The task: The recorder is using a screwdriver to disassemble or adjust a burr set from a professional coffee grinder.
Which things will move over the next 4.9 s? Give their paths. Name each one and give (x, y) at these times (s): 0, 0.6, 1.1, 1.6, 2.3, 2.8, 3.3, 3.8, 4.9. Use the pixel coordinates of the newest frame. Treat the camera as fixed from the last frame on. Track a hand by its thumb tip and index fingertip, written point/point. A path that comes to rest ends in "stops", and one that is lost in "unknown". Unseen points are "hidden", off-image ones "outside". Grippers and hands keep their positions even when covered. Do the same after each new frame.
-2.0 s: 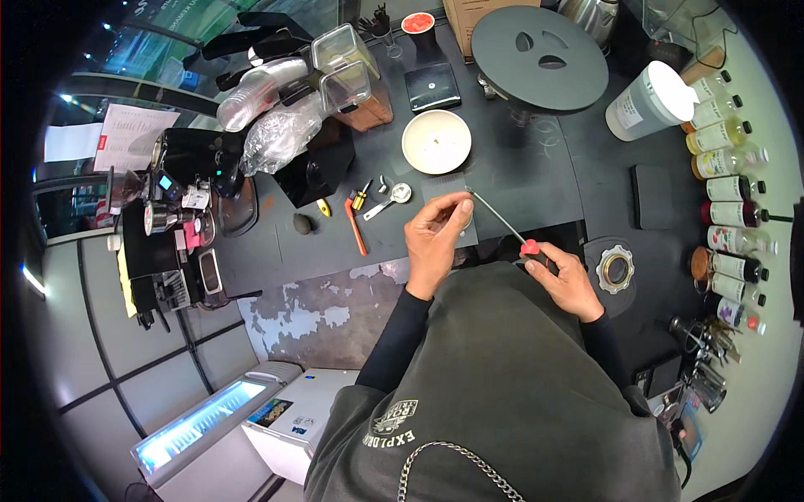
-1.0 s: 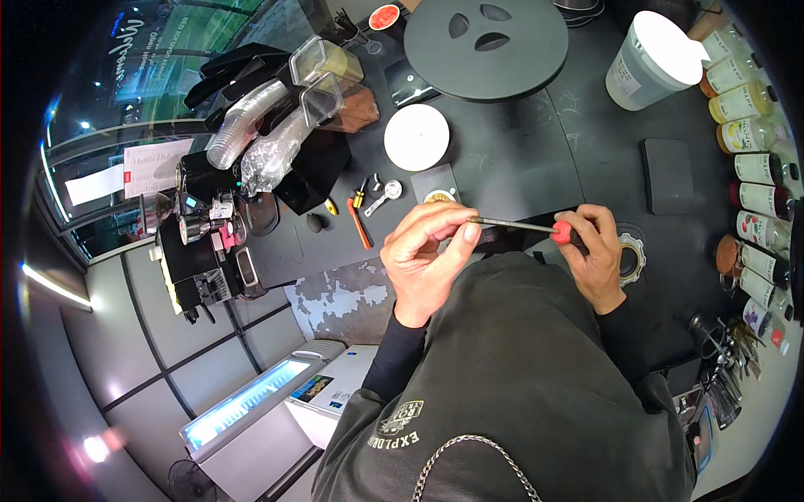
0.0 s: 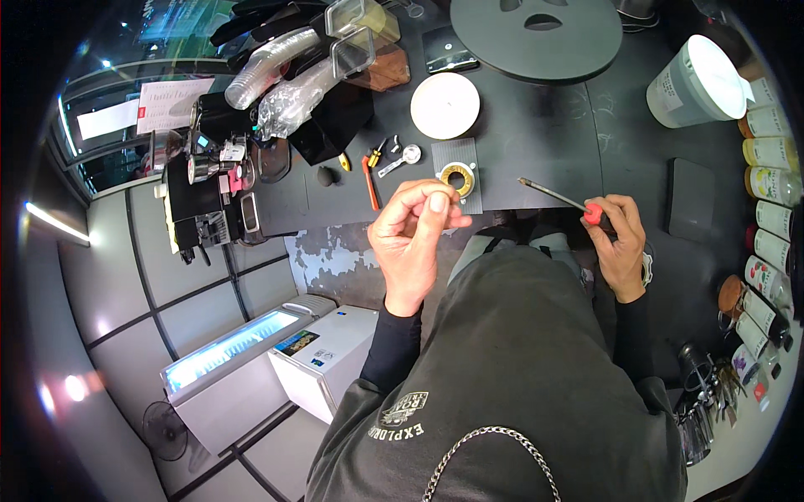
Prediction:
red and black handled screwdriver: (583, 208) (590, 212) (596, 215) (599, 239) (550, 249) (546, 274) (541, 273) (546, 271) (489, 202)
left hand: (437, 197)/(447, 190) (467, 204)/(468, 185) (507, 202)/(504, 185) (539, 240)/(541, 226) (466, 200)/(456, 172) (467, 210)/(453, 175) (480, 205)/(457, 162) (470, 214)/(463, 162) (474, 200)/(463, 158)

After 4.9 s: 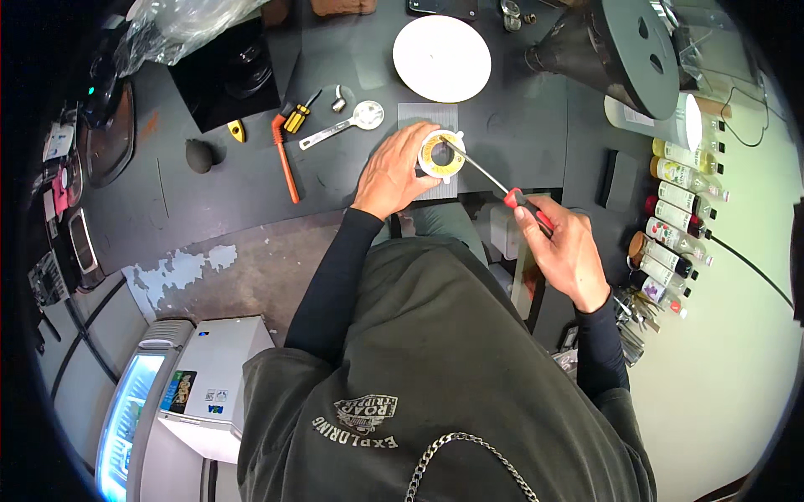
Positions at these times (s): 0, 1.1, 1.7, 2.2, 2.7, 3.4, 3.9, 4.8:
red and black handled screwdriver: (506, 192) (502, 149) (500, 135) (506, 139) (508, 140) (508, 125) (495, 127) (500, 126)
gold burr in metal carrier: (441, 154) (451, 150) (453, 151) (455, 150) (455, 149) (466, 140) (463, 149) (457, 148)
left hand: (435, 179)/(434, 128) (460, 173)/(436, 125) (459, 173)/(442, 123) (460, 175)/(445, 125) (460, 174)/(446, 123) (474, 165)/(458, 116) (468, 169)/(455, 120) (457, 171)/(443, 123)
right hand: (520, 215)/(528, 211) (522, 151)/(527, 181) (496, 131)/(544, 157) (501, 141)/(551, 163) (505, 143)/(548, 147) (514, 132)/(547, 123) (496, 128)/(547, 135) (511, 135)/(537, 152)

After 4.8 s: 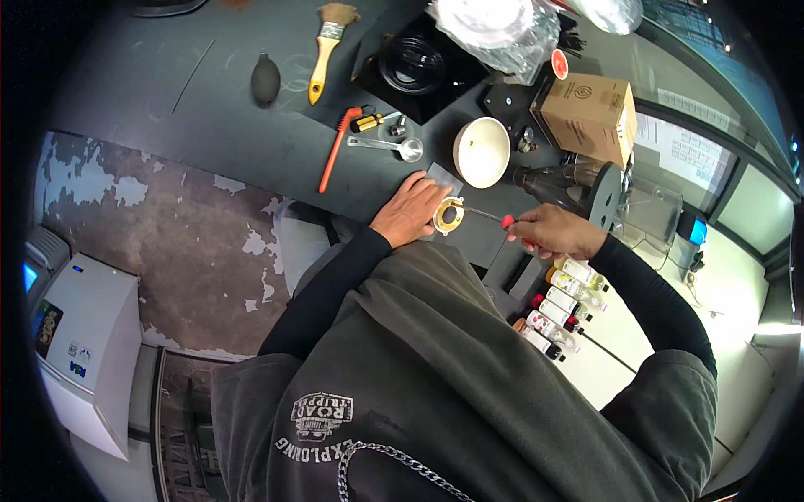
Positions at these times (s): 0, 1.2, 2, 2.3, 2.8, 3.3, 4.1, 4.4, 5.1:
red and black handled screwdriver: (504, 221) (497, 211) (505, 224) (504, 227) (493, 242) (494, 243) (501, 236) (500, 238) (506, 233)
gold burr in metal carrier: (448, 215) (435, 199) (440, 206) (439, 209) (440, 211) (443, 215) stops
left hand: (432, 229)/(447, 191) (437, 216)/(430, 172) (441, 225)/(430, 178) (440, 226)/(428, 180) (440, 230)/(429, 182) (439, 233)/(432, 187) unknown
right hand: (511, 231)/(517, 246) (508, 224)/(519, 227) (520, 226)/(509, 242) (519, 223)/(514, 244) (500, 240)/(503, 266) (497, 244)/(506, 273) (506, 235)/(519, 265) (502, 238)/(522, 269) (507, 244)/(525, 247)

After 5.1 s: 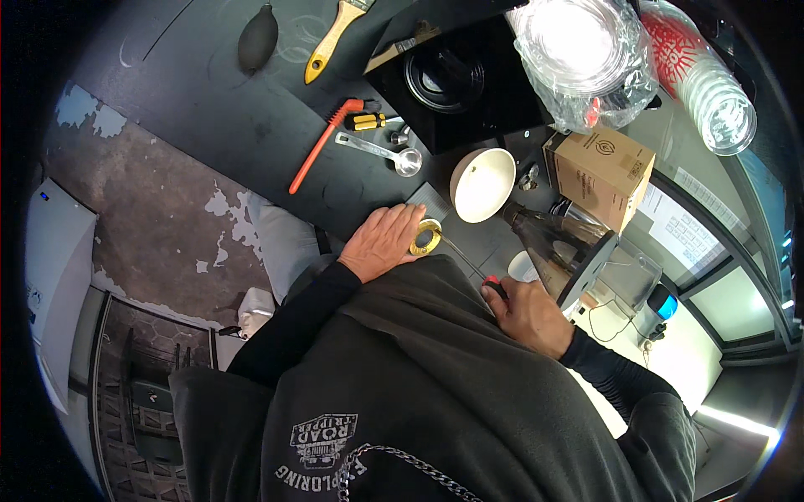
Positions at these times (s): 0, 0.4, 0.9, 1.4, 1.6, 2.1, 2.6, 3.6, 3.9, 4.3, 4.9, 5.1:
red and black handled screwdriver: (486, 277) (487, 274) (479, 278) (476, 279) (477, 277) (477, 280) (478, 279) (486, 276) (466, 284) (462, 280) (474, 280) (477, 285)
right hand: (485, 291)/(501, 296) (497, 264)/(504, 297) (487, 275)/(499, 319) (480, 279)/(497, 321) (481, 280)/(498, 324) (480, 281)/(495, 317) (479, 282)/(498, 312) (492, 283)/(487, 302) (470, 279)/(469, 305) (467, 276)/(465, 301) (473, 281)/(478, 315) (475, 286)/(484, 319)

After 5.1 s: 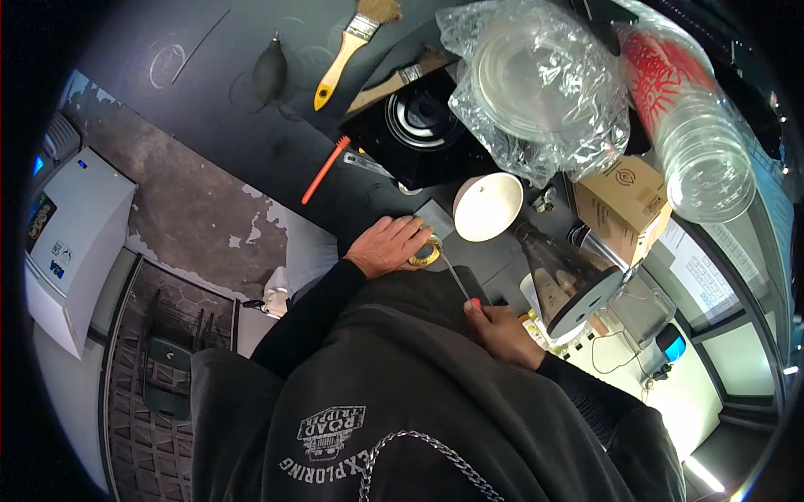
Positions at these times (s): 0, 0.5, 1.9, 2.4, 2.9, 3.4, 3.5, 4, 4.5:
red and black handled screwdriver: (470, 299) (470, 296) (452, 296) (396, 328) (326, 342) (295, 361) (283, 365) (283, 371) (297, 362)
gold burr in metal carrier: (425, 251) (427, 248) (419, 235) (429, 253) stops
left hand: (418, 262)/(427, 225) (420, 263)/(429, 225) (414, 247)/(423, 208) (405, 272)/(411, 253) (331, 305)/(334, 298) (267, 336)/(269, 325) (259, 340)/(260, 328) (258, 355)/(263, 341) (280, 372)/(285, 361)
right hand: (466, 300)/(473, 331) (463, 302)/(481, 321) (448, 313)/(451, 311) (386, 342)/(387, 331) (317, 354)/(324, 343) (291, 372)/(294, 360) (281, 375)/(284, 362) (281, 381)/(285, 369) (295, 371)/(300, 362)

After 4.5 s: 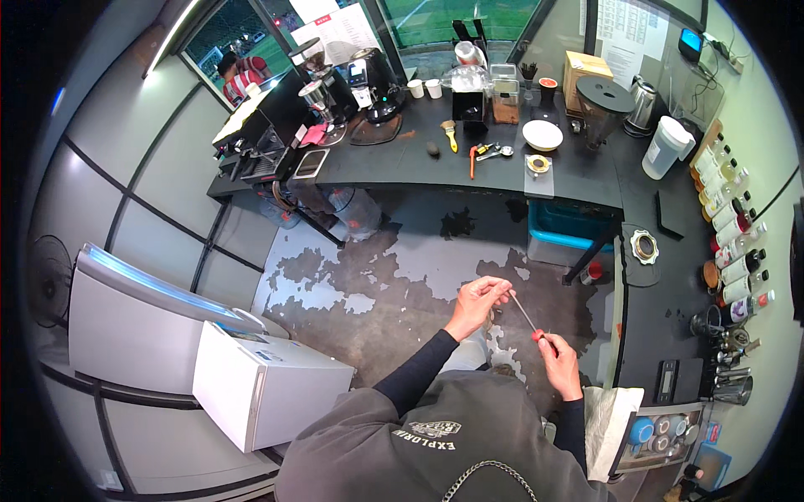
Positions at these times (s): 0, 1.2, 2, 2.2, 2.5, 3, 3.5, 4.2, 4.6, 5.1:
red and black handled screwdriver: (535, 330) (561, 265) (565, 193) (566, 187) (566, 175) (563, 156) (551, 139) (576, 152) (572, 163) (571, 161)
left hand: (503, 284)/(508, 286) (516, 205)/(507, 218) (538, 195)/(539, 164) (546, 197)/(539, 168) (547, 191)/(538, 166) (547, 189)/(541, 167) (549, 185)/(542, 165) (547, 189)/(543, 167) stops
right hand: (537, 345)/(541, 339) (562, 272)/(557, 280) (565, 196)/(567, 208) (566, 187)/(573, 200) (569, 174)/(575, 188) (567, 154)/(573, 166) (551, 139)/(564, 139) (575, 147)/(597, 157) (571, 158)/(588, 176) (570, 157)/(584, 172)

